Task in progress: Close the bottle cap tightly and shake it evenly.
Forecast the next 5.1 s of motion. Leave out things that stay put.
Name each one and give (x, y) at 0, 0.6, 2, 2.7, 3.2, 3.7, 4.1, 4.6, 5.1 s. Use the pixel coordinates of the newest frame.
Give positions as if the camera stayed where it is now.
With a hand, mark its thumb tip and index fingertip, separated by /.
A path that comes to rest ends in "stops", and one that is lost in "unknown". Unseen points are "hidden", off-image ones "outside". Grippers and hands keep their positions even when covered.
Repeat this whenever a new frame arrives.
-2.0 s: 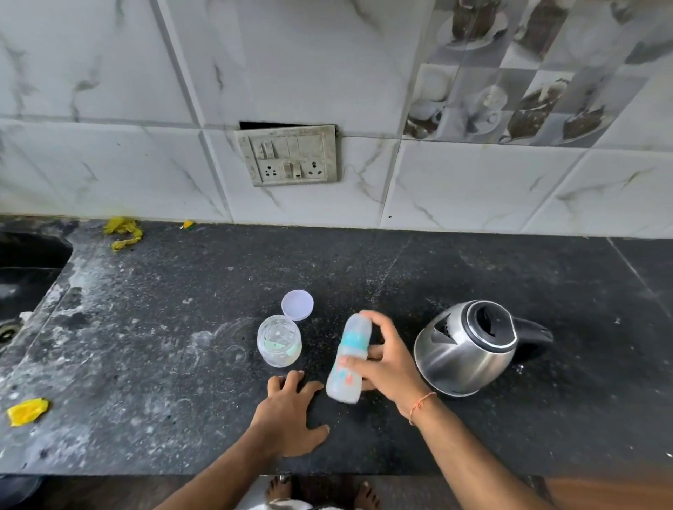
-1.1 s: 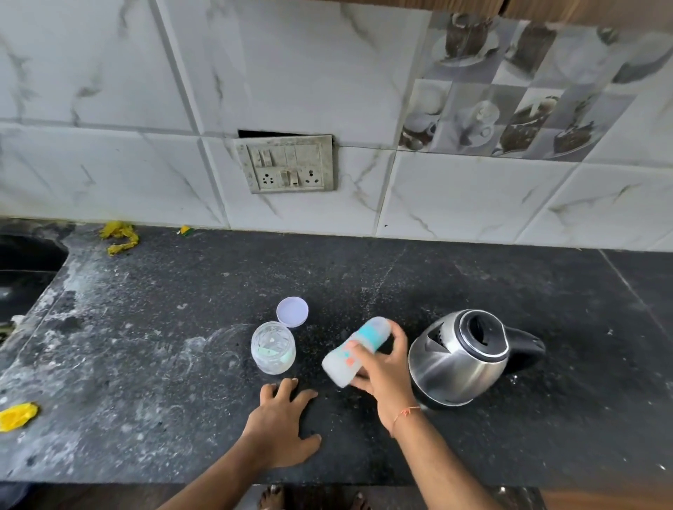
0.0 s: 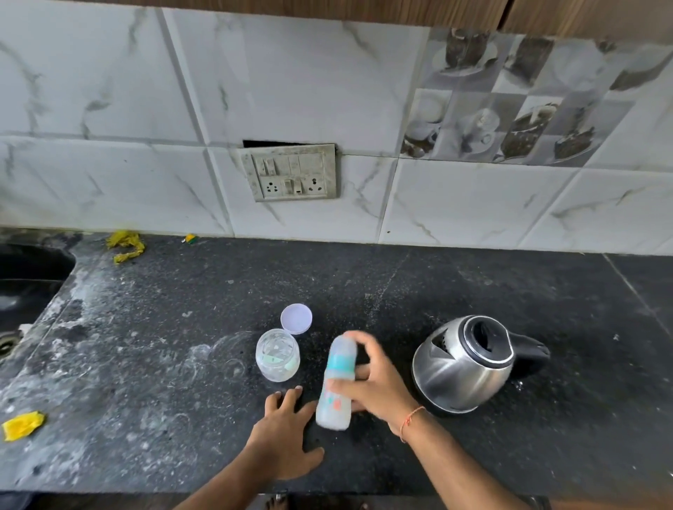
baby bottle with teal collar and clear cap: (338, 383) (342, 369) (341, 370) (352, 358) (361, 362) (341, 357) (344, 356) (363, 345) (365, 342)
left hand: (326, 451)/(321, 394) (325, 451)/(322, 392) (326, 363)/(348, 371) (332, 333)/(378, 351) (326, 342)/(338, 332) (292, 455)/(310, 395) stops
right hand: (331, 373)/(351, 332) (334, 368)/(354, 328) (328, 362)/(352, 320) (402, 342)/(387, 331) (357, 347)/(358, 344) (342, 341)/(340, 341) (342, 342)/(343, 344) (354, 336)/(361, 336) (355, 335)/(361, 336)

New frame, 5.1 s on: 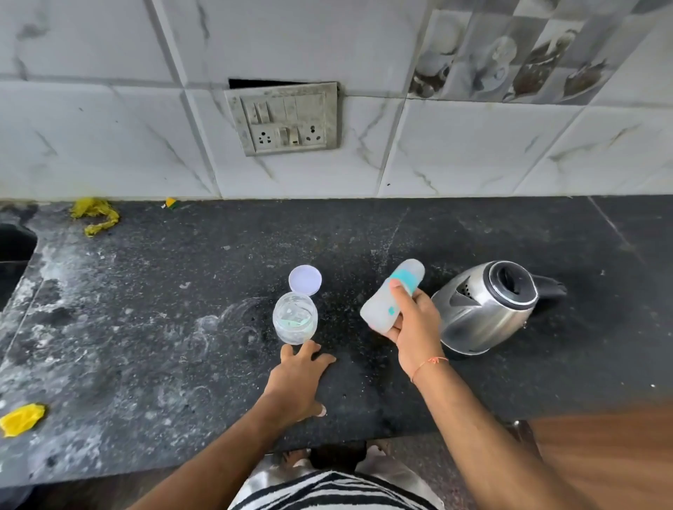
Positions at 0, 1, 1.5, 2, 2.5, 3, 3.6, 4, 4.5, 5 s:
baby bottle with teal collar and clear cap: (392, 295) (367, 312) (367, 336) (374, 334) (366, 340) (366, 338) (390, 311) (367, 332) (362, 329) (364, 323)
right hand: (383, 290)/(386, 290) (362, 302)/(367, 299) (361, 321)/(366, 316) (369, 314)/(376, 309) (358, 325)/(368, 317) (361, 321)/(368, 318) (382, 304)/(384, 305) (364, 317)/(370, 315) (359, 316)/(365, 312) (363, 309)/(370, 308)

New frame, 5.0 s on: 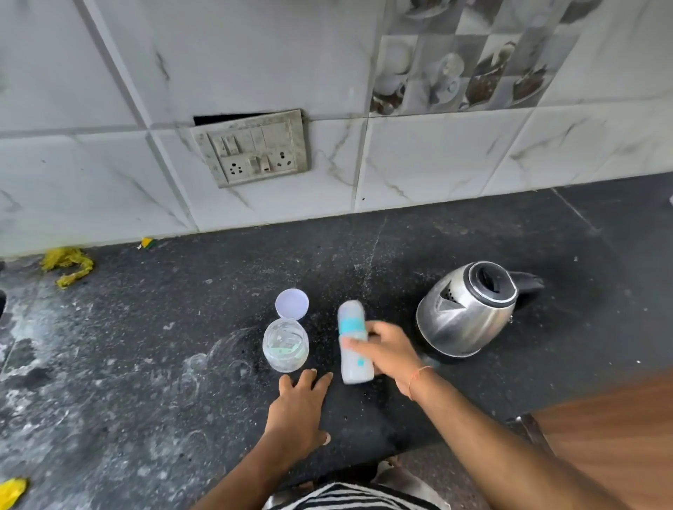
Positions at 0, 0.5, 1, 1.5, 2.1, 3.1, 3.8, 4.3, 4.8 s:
baby bottle with teal collar and clear cap: (354, 342) (353, 351) (351, 342) (350, 335) (372, 313) (349, 363) (381, 316) (369, 325) (358, 350)
left hand: (329, 433)/(327, 365) (330, 426)/(321, 364) (339, 347)/(350, 345) (324, 321)/(360, 337) (325, 331)/(353, 337) (329, 440)/(335, 381) stops
right hand: (351, 327)/(358, 325) (348, 335)/(357, 329) (339, 337)/(349, 331) (394, 310)/(384, 301) (366, 315)/(398, 270) (337, 359)/(352, 308) (366, 319)/(393, 289) (359, 323)/(383, 290) (350, 347)/(367, 307)

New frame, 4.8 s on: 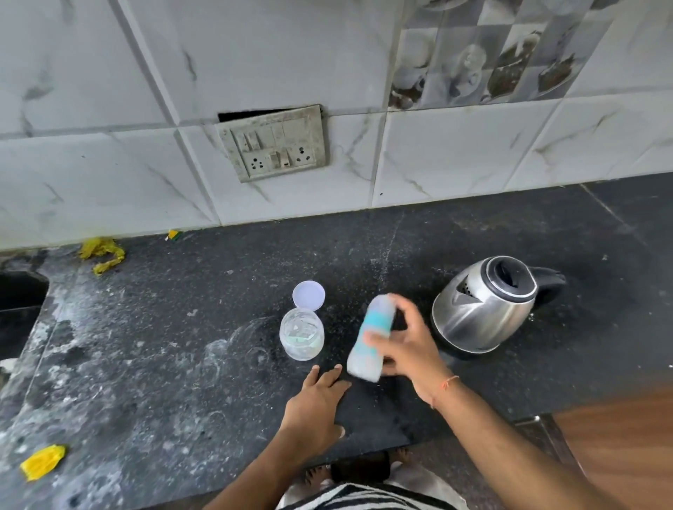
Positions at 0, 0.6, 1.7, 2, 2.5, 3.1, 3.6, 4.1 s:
baby bottle with teal collar and clear cap: (372, 339) (397, 323) (385, 325) (374, 338) (375, 328) (357, 344) (360, 340) (357, 350)
right hand: (364, 335)/(382, 297) (385, 324)/(409, 300) (377, 322)/(400, 299) (369, 330)/(388, 297) (370, 323)/(390, 293) (349, 332)/(368, 296) (356, 324)/(376, 294) (354, 331)/(374, 300)

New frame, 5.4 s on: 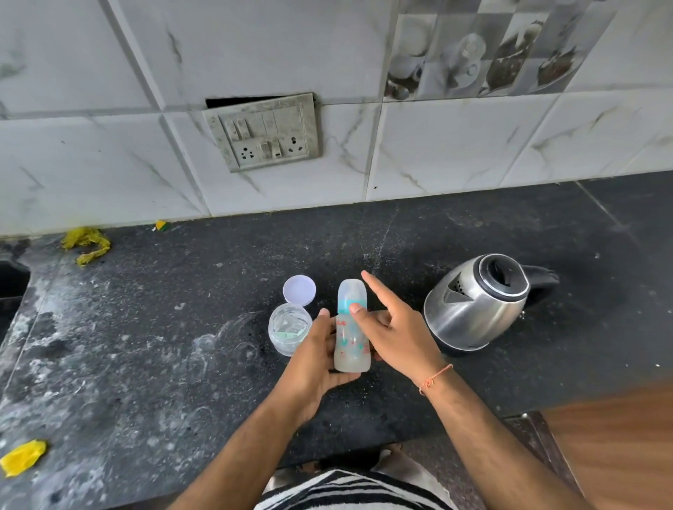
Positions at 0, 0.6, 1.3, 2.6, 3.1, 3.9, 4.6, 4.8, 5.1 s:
baby bottle with teal collar and clear cap: (352, 326) (346, 321) (390, 339) (376, 344) (371, 348) (369, 342) (363, 346) (373, 316) (365, 330)
left hand: (326, 313)/(360, 323) (331, 291)/(368, 318) (378, 320)/(394, 324) (356, 420)/(343, 372) (358, 418)/(343, 371) (348, 432)/(343, 369) stops
right hand: (353, 306)/(364, 267) (426, 338)/(417, 321) (399, 336)/(399, 274) (367, 337)/(373, 299) (362, 339)/(371, 300) (361, 336)/(372, 297) (353, 330)/(365, 292) (363, 316)/(381, 282) (357, 321)/(372, 284)

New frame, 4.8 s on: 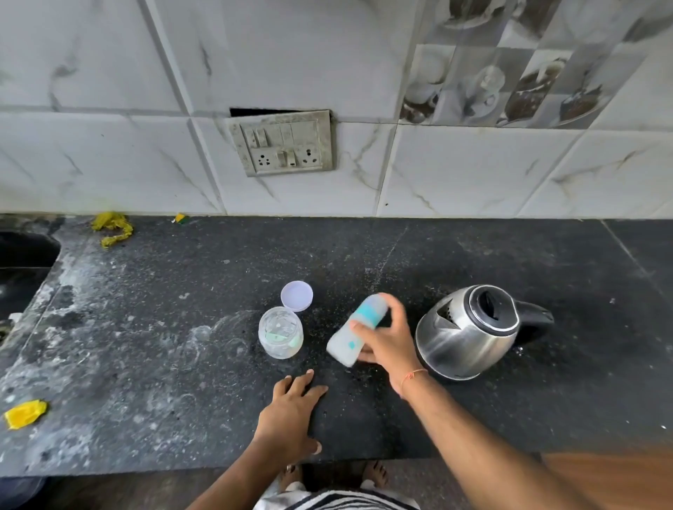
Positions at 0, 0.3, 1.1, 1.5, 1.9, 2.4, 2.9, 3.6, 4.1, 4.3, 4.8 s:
baby bottle with teal collar and clear cap: (357, 330) (347, 342) (344, 362) (368, 322) (352, 335) (358, 333) (362, 332) (349, 340) stops
left hand: (322, 440)/(326, 376) (322, 442)/(324, 377) (321, 444)/(325, 379) (306, 379)/(327, 368) (335, 346)/(351, 339) (373, 360)/(360, 329) (358, 350)/(351, 326) (320, 352)/(324, 342) (355, 376)/(348, 343) (354, 371)/(345, 342) (351, 360)/(342, 332)
right hand: (348, 328)/(371, 297) (341, 332)/(362, 299) (338, 349)/(353, 312) (358, 326)/(378, 298) (351, 332)/(358, 293) (359, 339)/(356, 323) (354, 338)/(374, 284) (340, 341)/(354, 297) (338, 357)/(349, 325) (344, 365)/(354, 329) (346, 361)/(351, 331)

